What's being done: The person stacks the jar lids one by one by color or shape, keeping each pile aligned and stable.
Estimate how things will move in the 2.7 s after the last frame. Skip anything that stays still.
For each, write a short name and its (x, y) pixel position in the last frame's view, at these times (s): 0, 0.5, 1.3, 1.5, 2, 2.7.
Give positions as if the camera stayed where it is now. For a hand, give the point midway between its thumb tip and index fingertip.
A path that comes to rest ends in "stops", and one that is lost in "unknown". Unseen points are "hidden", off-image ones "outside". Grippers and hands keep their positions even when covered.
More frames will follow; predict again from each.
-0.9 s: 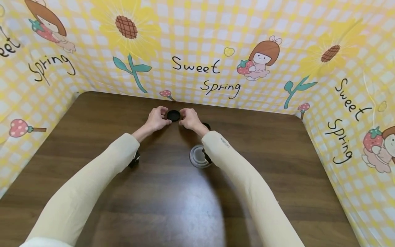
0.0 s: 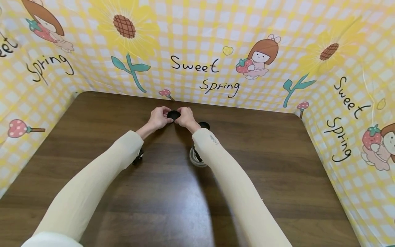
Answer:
black jar lid: (174, 115) (176, 115) (191, 115) (195, 118) (201, 123) (203, 125)
left hand: (165, 115) (167, 116) (182, 115) (187, 118) (193, 122) (195, 124)
right hand: (170, 115) (172, 115) (187, 116) (192, 118) (198, 122) (200, 125)

